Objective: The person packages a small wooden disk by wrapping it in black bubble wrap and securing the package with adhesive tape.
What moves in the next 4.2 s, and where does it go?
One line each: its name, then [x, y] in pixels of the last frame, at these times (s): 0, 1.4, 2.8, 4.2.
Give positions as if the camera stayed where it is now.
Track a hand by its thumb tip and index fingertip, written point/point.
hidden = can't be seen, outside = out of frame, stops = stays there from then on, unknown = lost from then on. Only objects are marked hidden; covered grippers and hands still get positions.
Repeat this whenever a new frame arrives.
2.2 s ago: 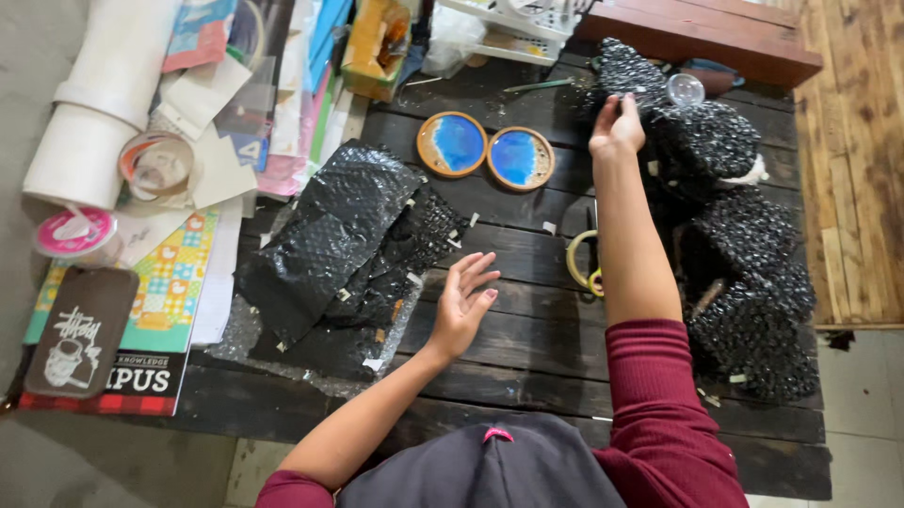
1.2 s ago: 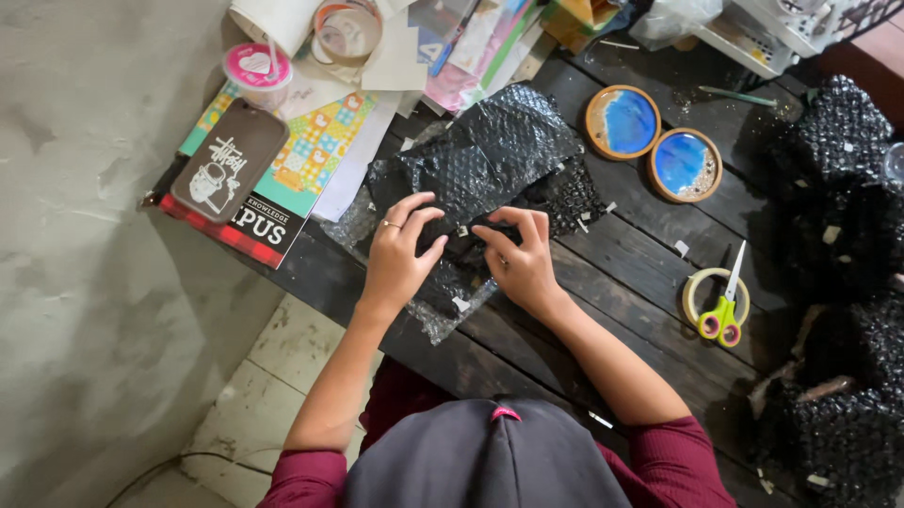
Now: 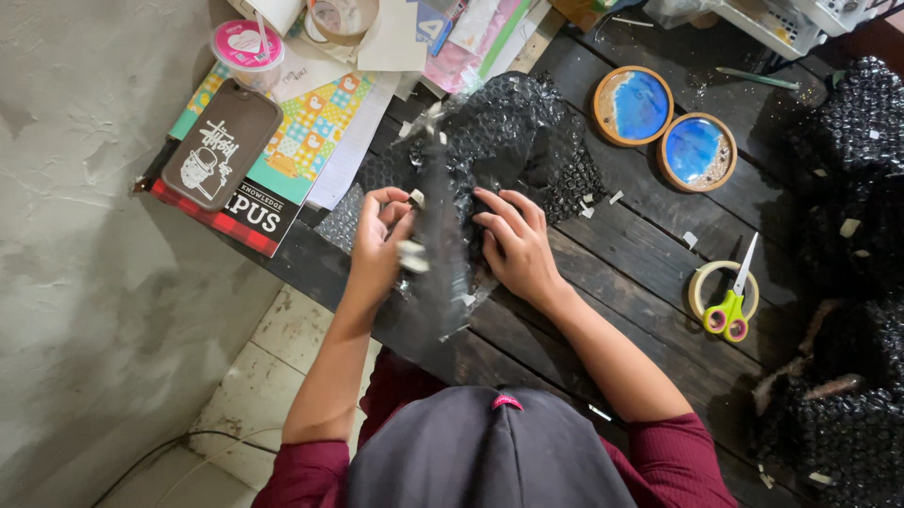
long black bubble wrap strip: [446, 212] [480, 168] [474, 171] [472, 171]
left hand: [409, 214]/[402, 200] [421, 229]/[409, 213] [417, 231]/[406, 201] [445, 257]/[441, 264]
right hand: [488, 229]/[476, 219] [440, 249]/[440, 241] [478, 235]/[476, 236] [458, 258]/[456, 249]

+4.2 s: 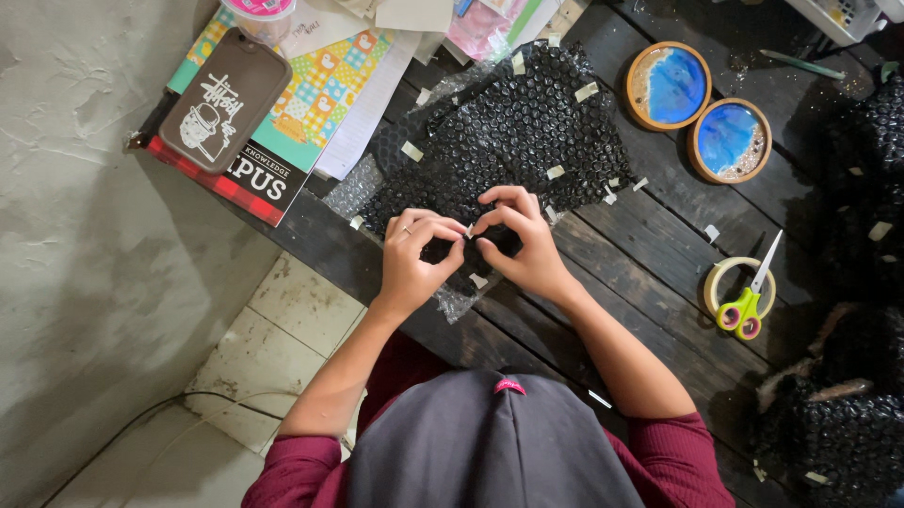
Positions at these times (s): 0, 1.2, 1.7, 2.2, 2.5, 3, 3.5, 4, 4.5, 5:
small piece of masking tape: [470, 230] [471, 234] [497, 215] [509, 199] [507, 198] [478, 216] [482, 231] hidden hidden hidden
left hand: [462, 238]/[459, 245] [460, 237]/[447, 247] [455, 239]/[445, 247] [462, 246]/[471, 240] [451, 274]/[468, 255] [486, 224]/[474, 207] [476, 238]/[476, 230] [279, 282]/[284, 277] [354, 307]/[350, 306] [367, 318]/[365, 309]
right hand: [476, 240]/[475, 230] [482, 231]/[483, 229] [502, 214]/[502, 219] [517, 198]/[516, 197] [511, 201]/[513, 200] [494, 226]/[483, 221] [486, 236]/[490, 225] [531, 244]/[523, 235] [496, 248]/[492, 215] [529, 269]/[533, 234]

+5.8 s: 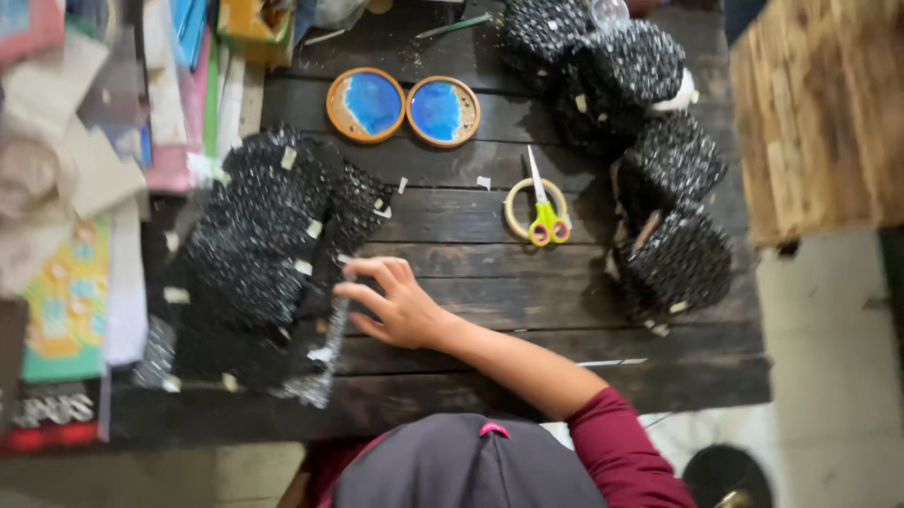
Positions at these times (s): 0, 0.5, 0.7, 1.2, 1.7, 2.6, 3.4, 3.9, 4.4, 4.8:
long black bubble wrap strip: [261, 233] [261, 233] [261, 233] [261, 233] [253, 240] [278, 229] [424, 267] [449, 314] stops
square black bubble wrap sheet with tape tabs: hidden hidden hidden hidden hidden [192, 264] [192, 264] [249, 228] [226, 234] [205, 243]
left hand: [300, 458]/[297, 451] [312, 446]/[309, 442] [296, 444]/[294, 437] [265, 419]/[252, 418] [114, 465]/[79, 494] [248, 343]/[257, 343] [293, 281]/[268, 262] [272, 271]/[231, 251] [214, 275]/[215, 278] [142, 311]/[135, 313]
right hand: [350, 313]/[338, 288] [340, 300]/[334, 277] [330, 306]/[321, 282] [283, 324]/[265, 312] [284, 314]/[278, 315] [349, 268]/[344, 246] [467, 218]/[468, 215] [371, 254]/[360, 245] [332, 284]/[317, 271] [331, 284]/[316, 270]

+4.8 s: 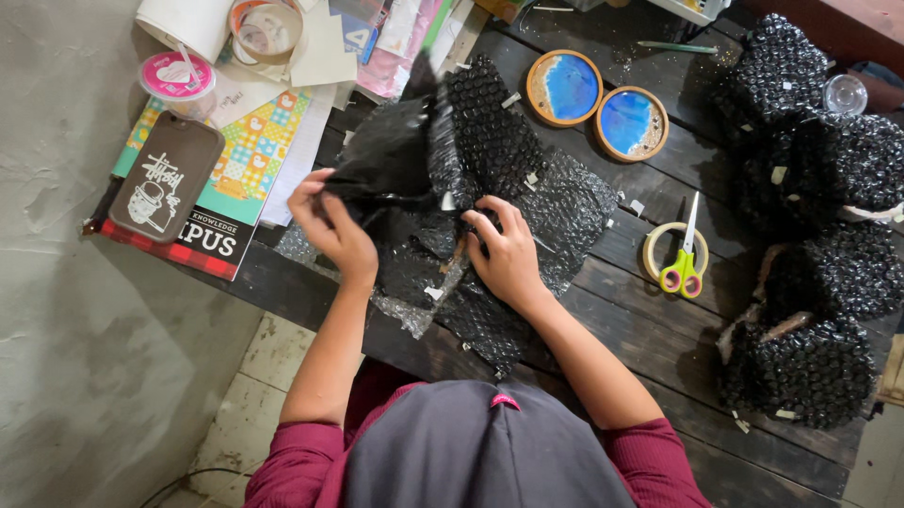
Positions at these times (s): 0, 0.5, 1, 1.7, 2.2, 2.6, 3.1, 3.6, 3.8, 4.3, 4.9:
square black bubble wrap sheet with tape tabs: [417, 152] [415, 156] [499, 187] [606, 214] [607, 232] [602, 242] [595, 222] [601, 228] [593, 228] [588, 223] [568, 191]
left hand: [325, 191]/[320, 189] [381, 194]/[367, 176] [442, 216]/[437, 204] [528, 239]/[515, 213] [517, 229]/[512, 223] [518, 238]/[517, 235] [537, 265]/[526, 243] [512, 218]/[503, 209] [502, 208]/[492, 199] [503, 210]/[494, 202] [483, 198]/[468, 189]
right hand: [471, 234]/[466, 216] [500, 227]/[494, 223] [524, 222]/[521, 214] [565, 239]/[577, 224] [556, 246]/[572, 232] [578, 236]/[578, 230] [571, 242]/[582, 220] [577, 242]/[581, 226] [574, 245]/[578, 227] [571, 238]/[575, 222] [580, 230]/[581, 217]

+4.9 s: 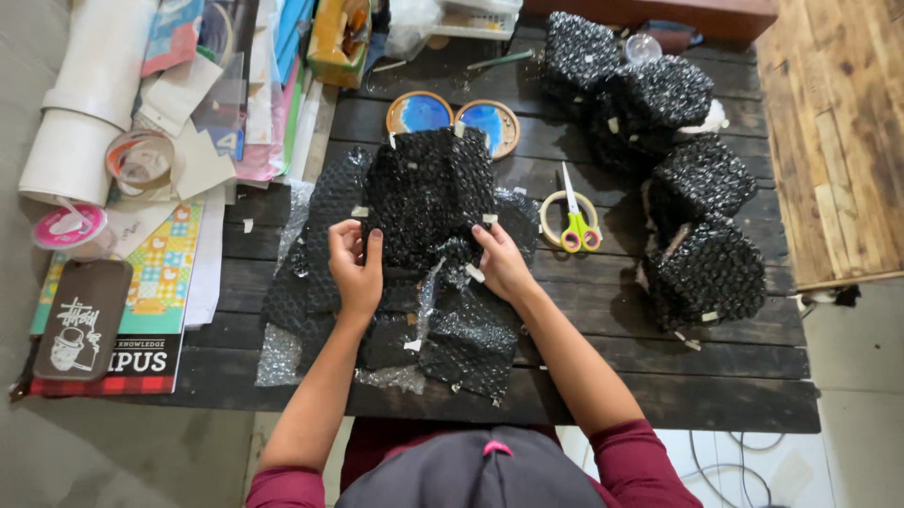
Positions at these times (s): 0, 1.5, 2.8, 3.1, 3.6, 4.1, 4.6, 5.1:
square black bubble wrap sheet with tape tabs: [431, 198] [465, 196] [463, 212] [464, 209] [474, 207] [475, 223] [487, 213] [481, 234]
left hand: [373, 232]/[358, 229] [419, 263]/[414, 240] [402, 257]/[392, 215] [398, 251]/[383, 213] [399, 247]/[373, 228] [402, 257]/[387, 238] [408, 266]/[390, 244] [411, 265]/[383, 263]
right hand: [474, 229]/[471, 218] [510, 246]/[514, 231] [524, 238]/[522, 236] [526, 238]/[523, 233] [531, 241]/[532, 237] [533, 244]/[551, 234] [545, 244]/[566, 239] [543, 243]/[563, 237]

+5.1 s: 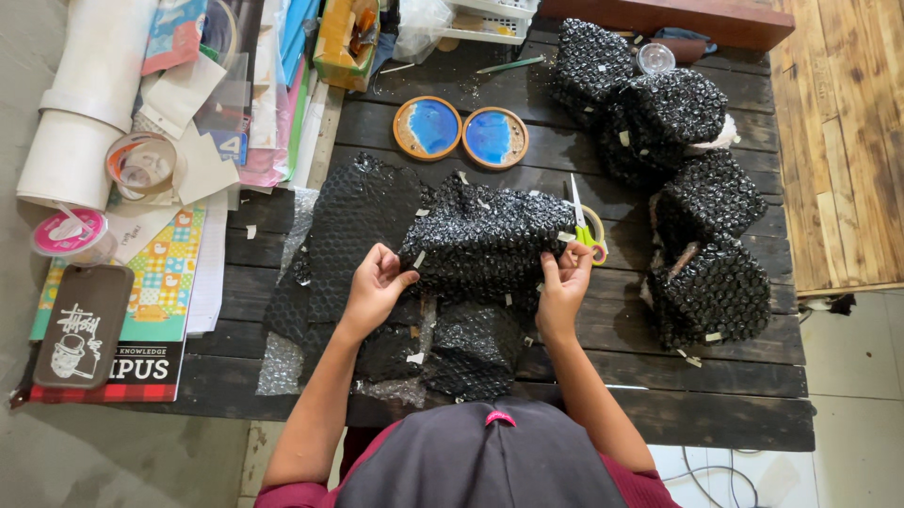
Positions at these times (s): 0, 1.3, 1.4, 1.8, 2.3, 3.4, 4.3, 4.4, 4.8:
square black bubble wrap sheet with tape tabs: [487, 243] [477, 286] [475, 286] [464, 278] [475, 280] stops
left hand: [415, 272]/[387, 269] [425, 262]/[426, 234] [420, 267]/[422, 232] [398, 265]/[390, 224] [457, 240]/[454, 239] [451, 257]/[445, 245] [453, 259]/[447, 246] [451, 257]/[445, 245] [447, 254]/[429, 242]
right hand: [550, 254]/[570, 249] [539, 275]/[534, 263] [533, 278]/[529, 268] [522, 272]/[524, 253] [475, 239]/[473, 206] [471, 242]/[465, 242] stops

